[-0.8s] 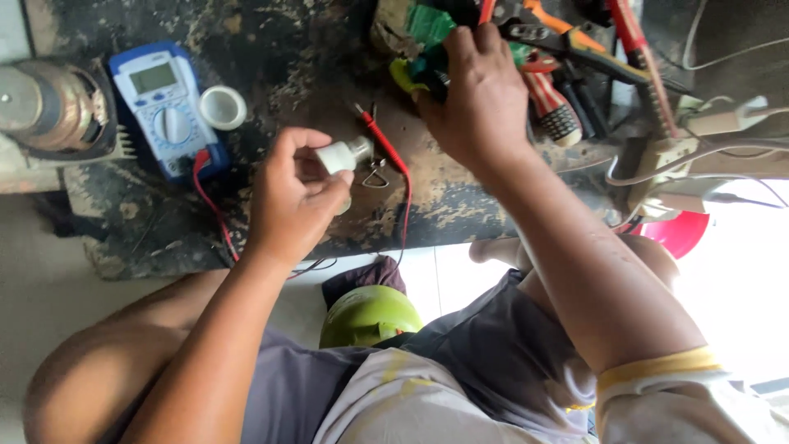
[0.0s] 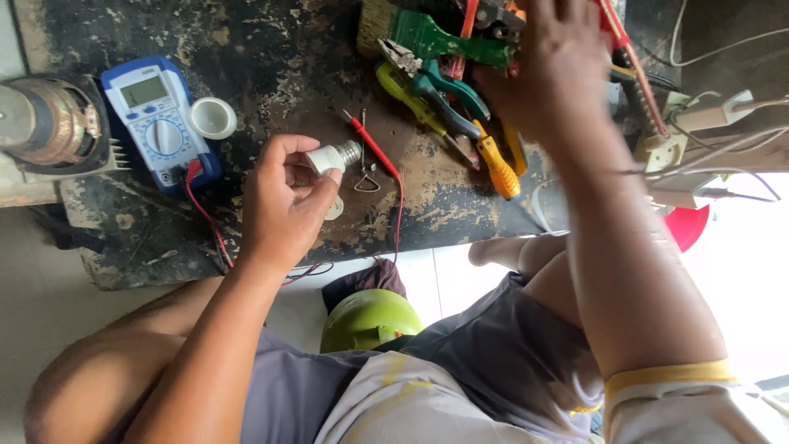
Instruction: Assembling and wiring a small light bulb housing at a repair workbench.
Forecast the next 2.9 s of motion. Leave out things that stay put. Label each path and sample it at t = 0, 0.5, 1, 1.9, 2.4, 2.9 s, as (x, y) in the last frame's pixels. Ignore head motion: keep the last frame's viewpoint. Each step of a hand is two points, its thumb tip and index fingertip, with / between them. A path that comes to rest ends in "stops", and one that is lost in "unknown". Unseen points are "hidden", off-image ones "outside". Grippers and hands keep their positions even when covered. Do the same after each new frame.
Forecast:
white light bulb housing with metal screw base: (333, 158) (330, 158) (330, 159) (327, 161) (332, 160) (313, 150)
left hand: (334, 173)/(318, 149) (330, 173)/(314, 150) (332, 174)/(316, 150) (329, 175)/(314, 150) (333, 174)/(318, 149) (311, 163)/(294, 128)
right hand: (474, 73)/outside (489, 107)/(536, 9) (494, 101)/(544, 33) (580, 49)/(578, 37) (579, 54)/(575, 37) (513, 57)/(507, 70)

